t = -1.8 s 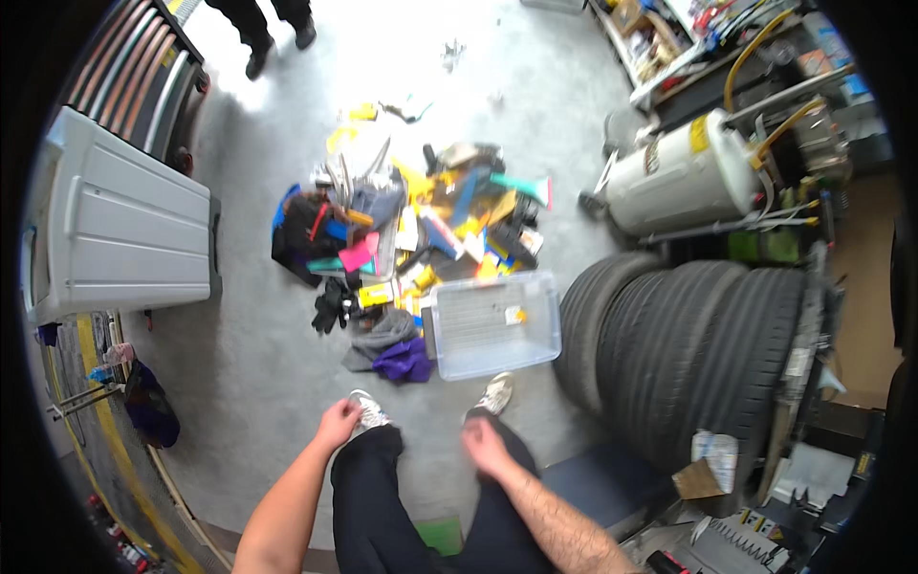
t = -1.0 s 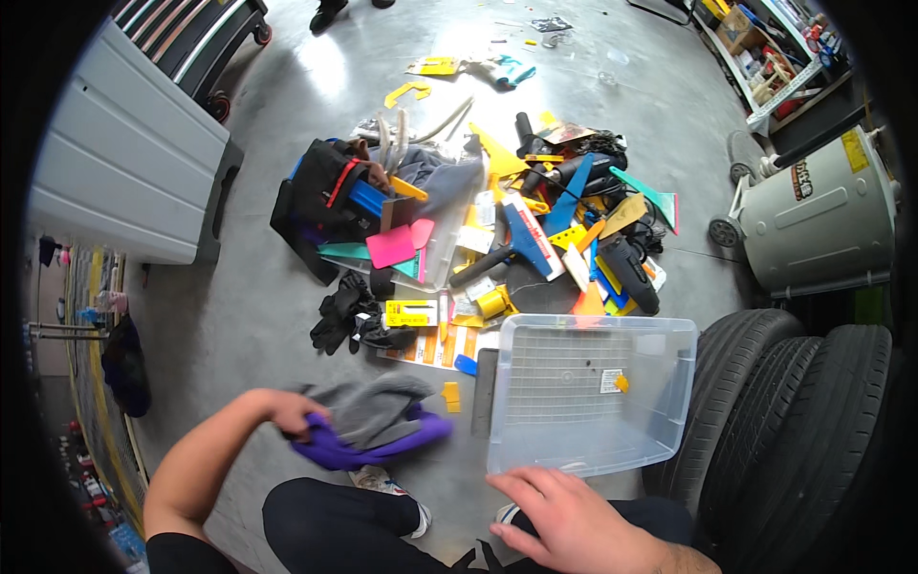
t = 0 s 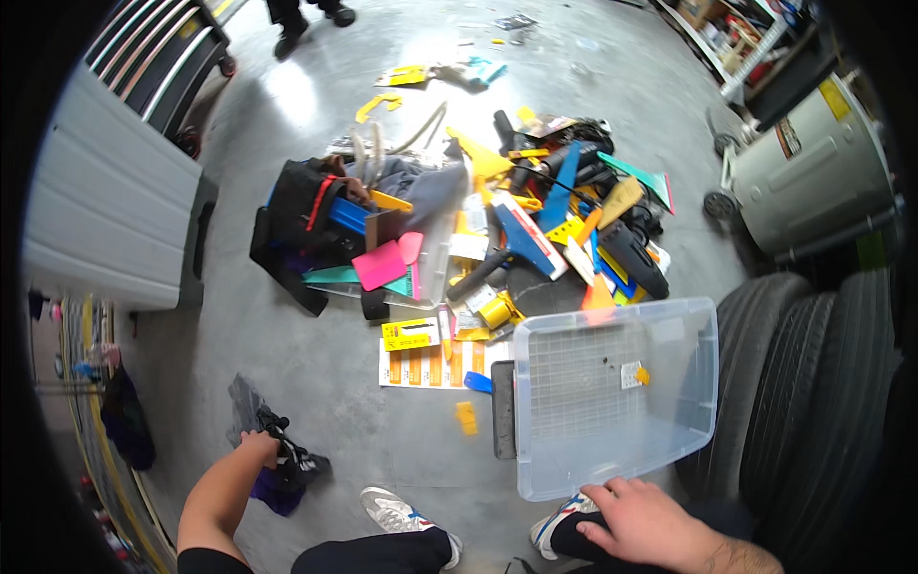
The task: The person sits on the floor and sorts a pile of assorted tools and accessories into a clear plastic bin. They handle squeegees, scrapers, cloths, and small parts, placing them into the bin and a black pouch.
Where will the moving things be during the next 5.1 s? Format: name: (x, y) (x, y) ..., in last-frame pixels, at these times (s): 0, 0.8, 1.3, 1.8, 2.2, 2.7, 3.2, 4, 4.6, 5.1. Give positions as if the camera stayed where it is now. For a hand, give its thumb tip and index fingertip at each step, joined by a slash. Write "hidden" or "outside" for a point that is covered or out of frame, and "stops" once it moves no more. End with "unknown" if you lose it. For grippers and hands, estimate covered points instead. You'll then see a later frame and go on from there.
small yellow and white box: (410, 334) (344, 400) (334, 540) hidden hidden hidden hidden hidden hidden hidden
orange and white striped sheet: (438, 363) (438, 363) (438, 363) (442, 381) (395, 447) (840, 389) (810, 309) (821, 402) (797, 555) hidden
clear plastic bin with black handle: (612, 396) (612, 396) (612, 396) (612, 396) (612, 396) (612, 396) (612, 396) (783, 357) (848, 387) (878, 383)
left hand: (271, 467)/(273, 450) (336, 398)/(342, 397) (348, 470)/(323, 444) (409, 390)/(413, 354) (328, 437)/(329, 435) (375, 493)/(314, 428) (506, 471)/(477, 410) (418, 470)/(504, 386) (695, 380)/(687, 335) (603, 258)/(646, 303)
right hand: (582, 529)/(589, 492) (576, 546)/(575, 509) (558, 555)/(562, 509) (551, 570)/(558, 527) (540, 539)/(544, 475) (651, 426)/(647, 373) (823, 347)/(817, 316) (847, 414)/(846, 384) (838, 499)/(847, 472) unknown

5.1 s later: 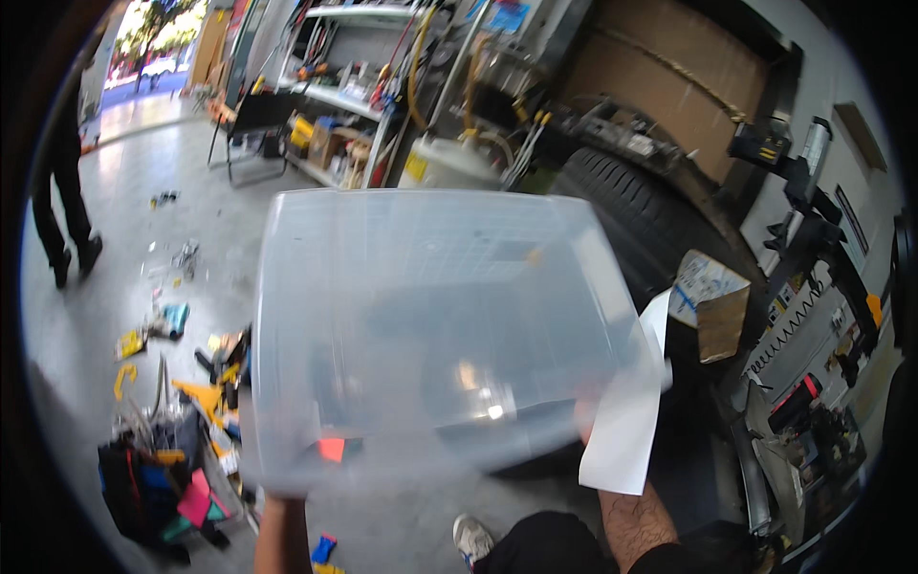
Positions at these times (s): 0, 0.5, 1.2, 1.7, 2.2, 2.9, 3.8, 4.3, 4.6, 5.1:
orange and white striped sheet: (628, 409) (447, 426) (409, 488) (374, 498) (383, 485) stops
clear plastic bin with black handle: (448, 337) (408, 493) (408, 491) (408, 489) (406, 490) stops
small blue scraper with orange tip: (324, 548) (324, 548) (324, 548) (324, 548) (324, 548) (326, 545) (392, 537) (374, 544) (371, 547) (389, 557)
left hand: (248, 417)/(279, 422) (321, 528)/(341, 519) (337, 538)/(355, 545) (359, 555)/(356, 561) (364, 556)/(357, 572) (326, 558)/(318, 551) (382, 548)/(385, 548) (364, 543)/(358, 540) (355, 540)/(368, 538) (377, 541)/(391, 556)
right hand: (625, 374)/(617, 354) (462, 417)/(461, 418) (428, 481)/(423, 467) (399, 517)/(405, 510) (414, 511)/(398, 504) (419, 567)/(392, 549) (374, 520)/(376, 518) (365, 521)/(374, 519) (354, 512)/(344, 511) (357, 510)/(354, 508)

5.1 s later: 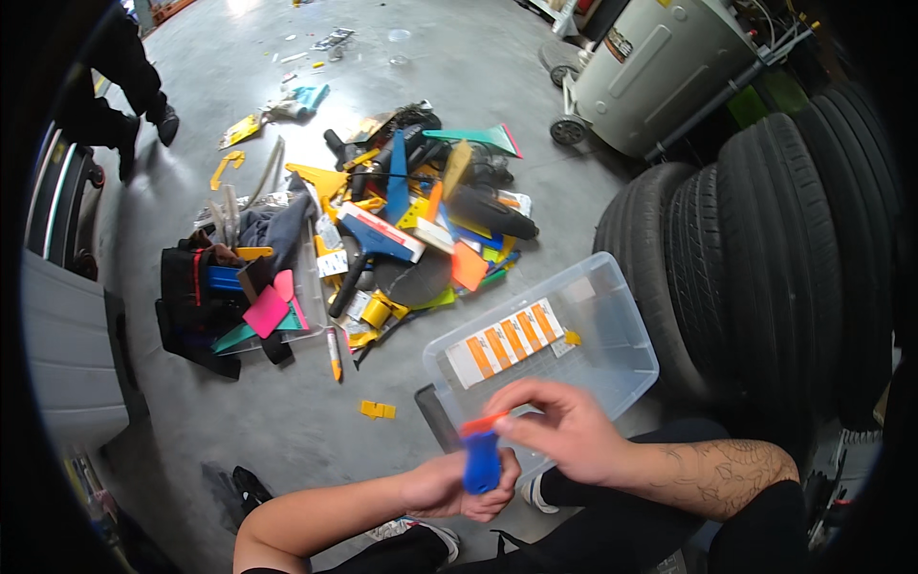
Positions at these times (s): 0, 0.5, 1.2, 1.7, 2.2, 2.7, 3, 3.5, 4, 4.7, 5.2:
small blue scraper with orange tip: (482, 455) (603, 465) (527, 445) (405, 501) stops
blue squeegee with orange blade and black handle: (376, 238) (375, 239) (289, 249) (297, 224) (512, 367) (452, 372) (346, 390) (287, 421) (275, 428) stops
left hand: (495, 462)/(501, 487) (361, 293)/(343, 278) (316, 317)/(315, 326) (318, 319)/(324, 317) (500, 518)/(501, 524) (489, 450)/(510, 414) (420, 417)/(427, 419) (318, 444)/(314, 449) (274, 297)/(266, 254) (295, 337)/(280, 301) (284, 338)/(279, 303)
right hand: (497, 418)/(491, 410) (570, 425)/(539, 435) (500, 450)/(478, 436) (458, 526)/(432, 488) (462, 458)/(443, 441) (468, 464)/(465, 419) (470, 504)/(444, 445) (467, 513)/(442, 491) (470, 516)/(441, 495) (479, 510)/(459, 488) (483, 520)/(459, 500)

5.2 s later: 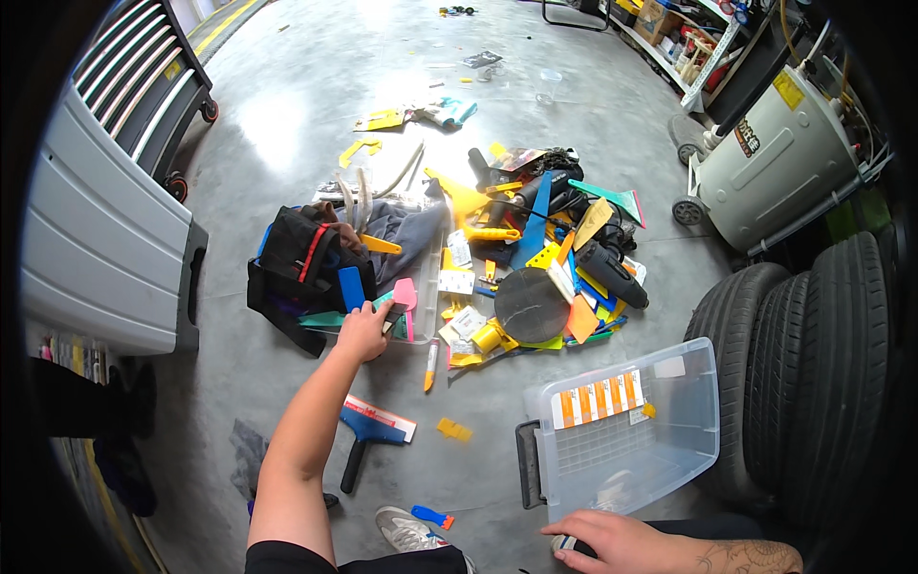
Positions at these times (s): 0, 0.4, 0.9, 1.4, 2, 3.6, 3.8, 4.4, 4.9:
pink and dark squeegee cards: hidden (466, 406) (569, 506) (569, 491) (574, 520) (589, 489) (588, 498) (595, 485) (602, 483)
blue card scraper with round holder: (351, 288) (351, 288) (351, 288) (351, 288) (351, 288) (351, 288) (347, 301) (545, 442) (601, 433)
left hand: (383, 334)/(389, 300) (452, 398)/(459, 397) (520, 456)/(575, 484) (532, 466)/(578, 500) (559, 537)/(575, 544) (437, 357)/(428, 350) (355, 304)/(335, 296) (523, 468)/(543, 448) (493, 405)/(491, 407)
right hand: (561, 554)/(545, 533) (569, 526)/(579, 471) (588, 505)/(585, 465) (596, 478)/(592, 456) (565, 509)/(573, 461) (591, 484)/(595, 458) (593, 493)/(594, 466) (604, 478)/(606, 452) (605, 469)/(601, 442)

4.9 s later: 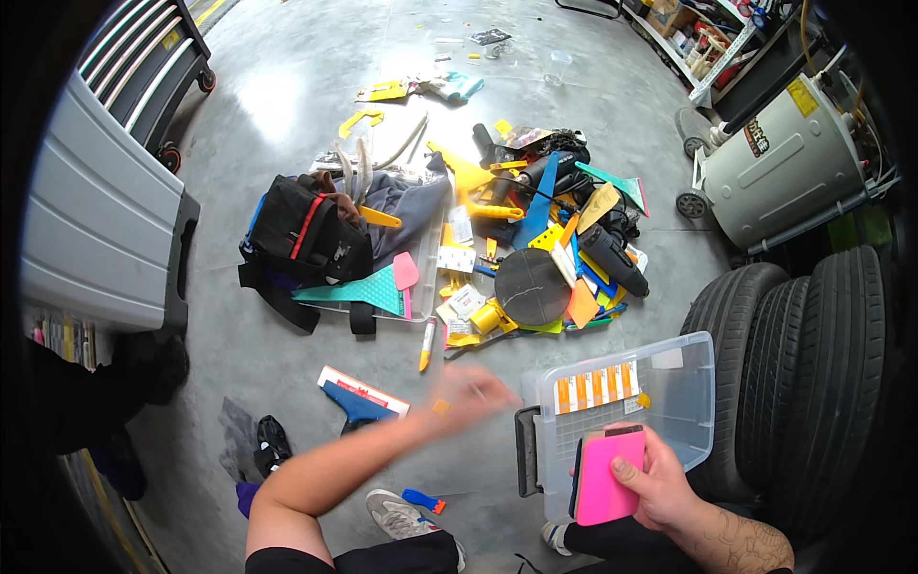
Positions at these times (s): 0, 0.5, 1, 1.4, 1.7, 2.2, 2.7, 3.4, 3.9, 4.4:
pink and dark squeegee cards: (608, 476) (609, 494) (612, 488) (607, 497) (616, 497) (605, 470) (609, 496) (582, 511) (575, 506) (602, 510)
blue card scraper with round holder: (620, 426) (597, 454) (630, 440) (623, 452) (623, 443) (623, 428) (620, 447) (588, 464) (583, 460) (627, 460)
teal squeegee with pink blade: (373, 290) (378, 289) (383, 364) (428, 406) (428, 406) (428, 406) (423, 404) (523, 385) (569, 411) (608, 419)
small pink scraper: (404, 270) (404, 270) (404, 270) (404, 270) (445, 315) (578, 449) hidden hidden hidden hidden
left hand: (493, 389)/(491, 391) (343, 303)/(344, 277) (370, 404)/(353, 391) (412, 333)/(411, 312) (423, 289)/(426, 278) (564, 452)/(579, 454) (429, 455)/(406, 431) (482, 464)/(505, 465) (545, 503)/(541, 511) (320, 258)/(282, 221)
right hand: (611, 461)/(605, 433) (607, 484)/(608, 447) (608, 480)/(607, 441) (602, 490)/(602, 451) (613, 490)/(609, 455) (604, 466)/(613, 423) (606, 491)/(607, 445) (583, 509)/(577, 463) (579, 499)/(586, 451) (610, 508)/(617, 449)

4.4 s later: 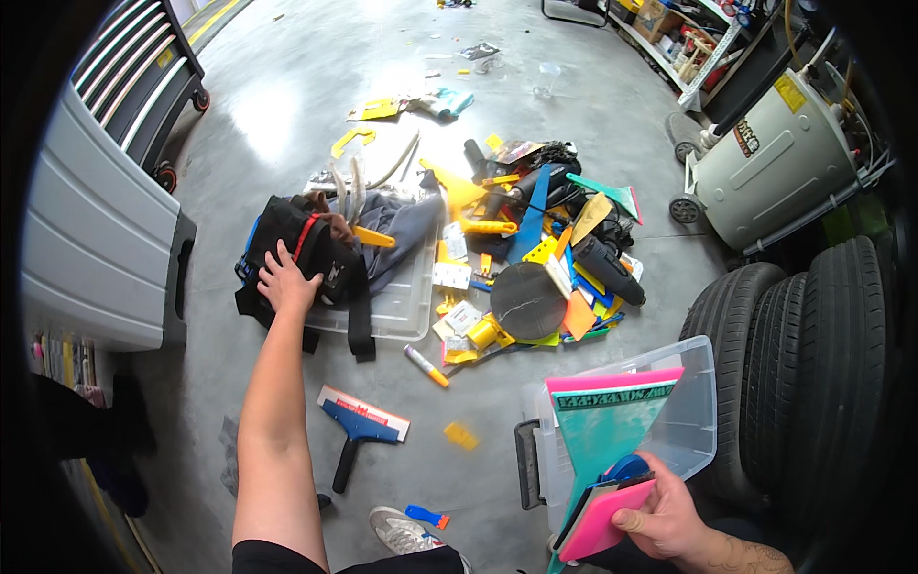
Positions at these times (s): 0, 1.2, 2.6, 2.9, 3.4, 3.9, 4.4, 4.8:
pink and dark squeegee cards: (605, 519) (621, 500) (554, 473) (549, 489) (555, 489) (566, 507) (581, 506) (574, 505)
blue card scraper with round holder: (627, 469) (639, 445) (577, 430) (563, 441) (573, 442) (576, 466) (590, 464) (584, 465)
teal squeegee with pink blade: (605, 430) (615, 402) (542, 398) (516, 409) (540, 400) (565, 414) (580, 409) (567, 414)
black tool pouch with red trim: (300, 247) (404, 491) (438, 477) (431, 474) (430, 461) (437, 474) (422, 482) (433, 505)
left hand: (316, 278)/(278, 241) (394, 477)/(393, 468) (422, 461)/(433, 438) (418, 447)/(419, 435) (443, 473)/(441, 465) (458, 462)/(454, 450) (449, 494)/(450, 489) (431, 533)/(432, 509)
right hand: (613, 518)/(617, 459) (630, 496)/(628, 436) (556, 473)/(574, 410) (547, 486)/(558, 428) (554, 486)/(563, 439) (561, 514)/(568, 467) (575, 508)/(581, 465) (570, 508)/(575, 461)

